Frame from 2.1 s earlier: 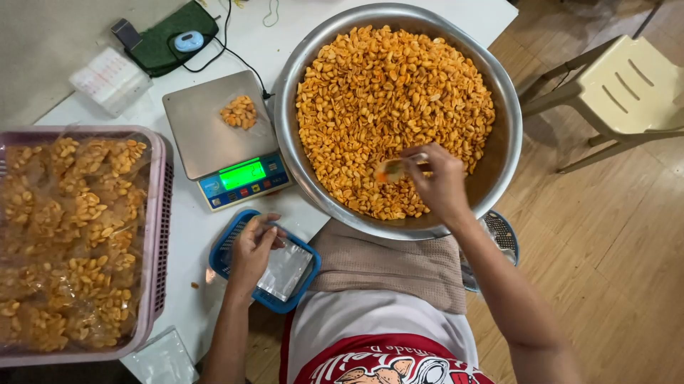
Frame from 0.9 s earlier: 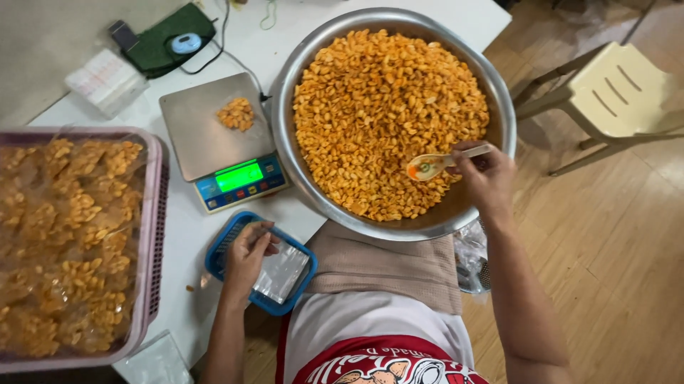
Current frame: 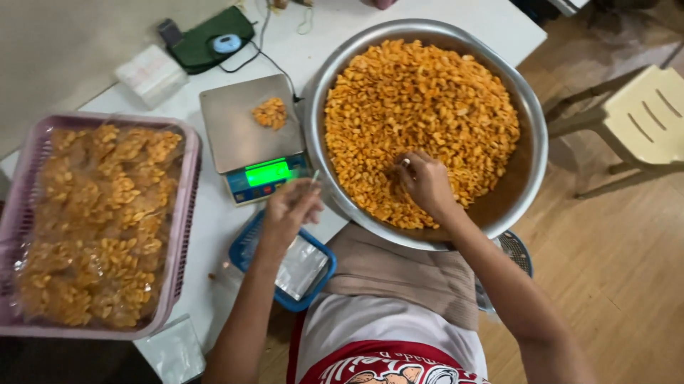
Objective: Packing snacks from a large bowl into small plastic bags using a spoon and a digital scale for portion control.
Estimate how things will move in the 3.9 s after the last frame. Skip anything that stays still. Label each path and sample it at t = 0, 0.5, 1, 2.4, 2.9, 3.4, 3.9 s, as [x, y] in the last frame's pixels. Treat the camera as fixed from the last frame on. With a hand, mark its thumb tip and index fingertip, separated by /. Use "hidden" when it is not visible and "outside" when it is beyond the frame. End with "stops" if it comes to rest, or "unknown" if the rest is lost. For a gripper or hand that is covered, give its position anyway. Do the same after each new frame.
plastic spoon: [400, 169] [421, 147] [420, 140] [411, 172] [412, 171] [418, 174] [405, 164]
small clear snack bag: [271, 113] [271, 113] [271, 113] [381, 197] [398, 214] [19, 169] hidden
small clear snack bag: [308, 192] [360, 178] [387, 176] [230, 110] stops
left hand: [317, 191]/[316, 181] [368, 188]/[363, 177] [391, 190]/[391, 164] [377, 192]/[380, 169] [387, 185]/[403, 194] [17, 196]/[15, 167] [292, 238]/[276, 228]
right hand: [396, 167]/[397, 162] [429, 138]/[430, 131] [434, 133]/[434, 128] [422, 162]/[421, 158] [424, 164]/[423, 159] [426, 160]/[428, 161] [417, 155]/[415, 158]

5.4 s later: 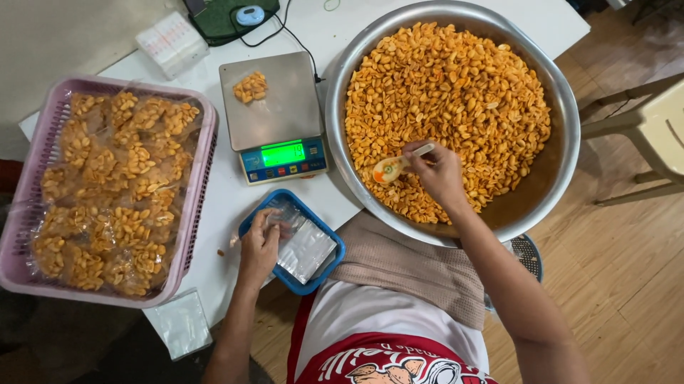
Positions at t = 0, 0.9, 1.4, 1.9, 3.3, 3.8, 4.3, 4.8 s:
plastic spoon: [397, 165] [630, 244] [400, 140] [441, 149] [434, 174] [437, 172] [408, 148] [434, 161]
small clear snack bag: [250, 89] [250, 89] [250, 89] [250, 89] [252, 89] [91, 103] hidden hidden
small clear snack bag: [267, 227] [278, 222] [308, 191] [369, 167] [292, 89] stops
small clear snack bag: hidden hidden hidden hidden hidden hidden [290, 231] [356, 185]
left hand: [275, 227]/[281, 212] [280, 211]/[286, 211] [318, 195]/[319, 187] [375, 182]/[372, 175] [253, 98]/[248, 95] [129, 113]/[107, 101] [300, 237]/[295, 237] [360, 191]/[357, 189]
right hand: [409, 157]/[405, 152] [676, 239]/[652, 230] [394, 136]/[392, 137] [447, 142]/[447, 137] [440, 168]/[439, 162] [448, 163]/[447, 162] [403, 147]/[400, 146] [447, 150]/[447, 147]

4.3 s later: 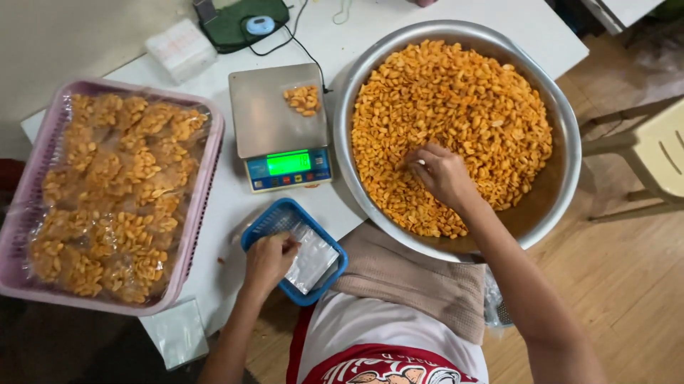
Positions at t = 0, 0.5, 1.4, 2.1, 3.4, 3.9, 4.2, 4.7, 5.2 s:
plastic spoon: [413, 163] [440, 178] [458, 175] [412, 191] [431, 166] [394, 165] [411, 180] [436, 168] [461, 167]
small clear snack bag: [302, 100] [302, 100] [302, 100] [302, 100] [95, 115] hidden hidden hidden hidden
small clear snack bag: [291, 241] [359, 197] [351, 120] [250, 98] stops
small clear snack bag: hidden hidden hidden hidden hidden [288, 245] [317, 224] [408, 191] [376, 138]
left hand: [302, 248]/[296, 248] [365, 206]/[362, 203] [348, 120]/[350, 114] [271, 89]/[281, 93] [127, 122]/[104, 110] [297, 244]/[295, 245] [324, 220]/[329, 215] [410, 197]/[411, 177] [386, 137]/[388, 141]
right hand: [408, 163]/[405, 162] [453, 168]/[453, 164] [466, 170]/[460, 166] [422, 183]/[418, 179] [439, 159]/[442, 162] [394, 161]/[394, 170] [417, 173]/[418, 170] [446, 167]/[440, 166] [471, 165]/[464, 160]

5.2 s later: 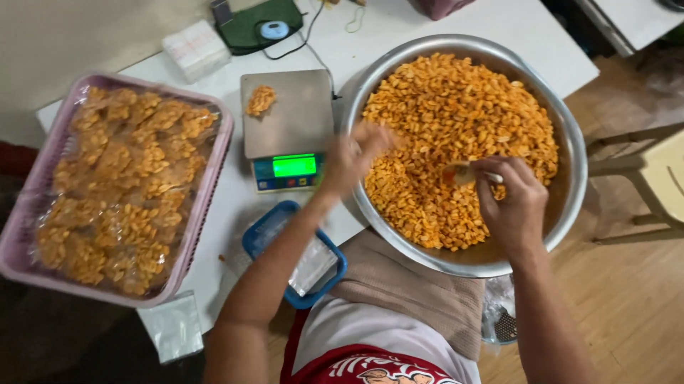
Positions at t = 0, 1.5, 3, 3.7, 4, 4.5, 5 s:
plastic spoon: [468, 174] [422, 184] [426, 185] [426, 189] [428, 190] stops
small clear snack bag: [261, 101] [370, 210] hidden hidden hidden hidden hidden
small clear snack bag: [385, 141] [311, 112] stops
left hand: [395, 139]/[397, 144] [374, 234]/[378, 189] [166, 215]/[166, 210] [105, 260]/[72, 257] [123, 244]/[110, 247] [40, 226]/[16, 224] [30, 204]/[27, 196]
right hand: [478, 172]/[471, 166] [436, 178]/[433, 173] [439, 177]/[436, 172] [440, 182]/[436, 180] [441, 181]/[438, 186] [442, 180]/[440, 182] [447, 180]/[445, 182]

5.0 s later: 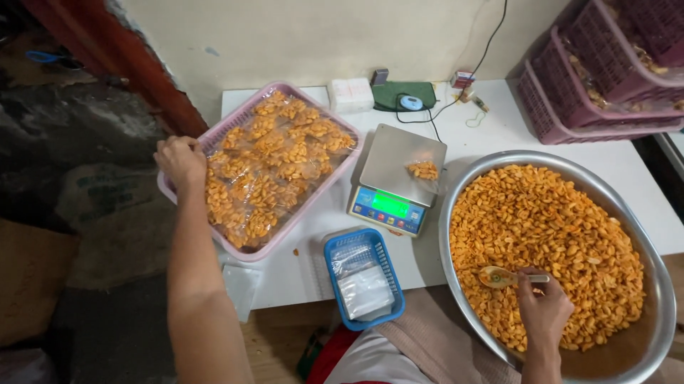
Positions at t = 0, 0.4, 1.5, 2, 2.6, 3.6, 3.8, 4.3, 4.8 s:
plastic spoon: [506, 277] [503, 276] [500, 277] [501, 278] [499, 278] [499, 278] [498, 279] [500, 279] [641, 286]
small clear snack bag: [198, 155] [202, 133] [211, 155] [235, 139] [235, 139] hidden hidden hidden hidden
left hand: [193, 148]/[195, 142] [184, 124]/[182, 126] [250, 170]/[223, 153] [252, 170]/[225, 156] [319, 213]/[312, 192] [369, 271]/[367, 257] [365, 268]/[358, 267] [373, 262]/[378, 254] [371, 246]/[376, 239]
right hand: [525, 272]/[521, 275] [522, 272]/[518, 273] [519, 273]/[516, 272] [516, 277]/[516, 272] [515, 276]/[514, 270] [514, 276]/[513, 273] [512, 277]/[511, 274] [513, 277]/[513, 276] [666, 288]/[662, 280]

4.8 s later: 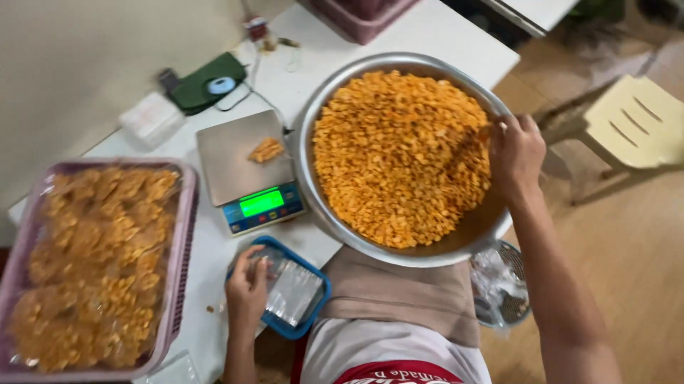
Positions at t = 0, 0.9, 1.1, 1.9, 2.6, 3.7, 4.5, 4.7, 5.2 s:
plastic spoon: [483, 133] [410, 202] [408, 205] [419, 177] [400, 198] [407, 198] [406, 205] stops
small clear snack bag: [254, 269] [292, 253] [324, 236] [392, 204] [232, 152] [210, 160] stops
small clear snack bag: hidden hidden hidden hidden hidden hidden [263, 271] [256, 262] [256, 253]
left hand: [262, 261]/[263, 249] [308, 240]/[312, 233] [336, 228]/[336, 227] [394, 220]/[395, 192] [242, 141]/[242, 142] [283, 268]/[274, 258] [271, 267]/[270, 285] [259, 259]/[263, 270] [269, 251]/[266, 232]
right hand: [498, 124]/[493, 118] [405, 209]/[403, 208] [411, 198]/[414, 196] [432, 171]/[427, 169] [408, 191]/[402, 189] [418, 187]/[417, 186] [401, 208]/[404, 206] stops

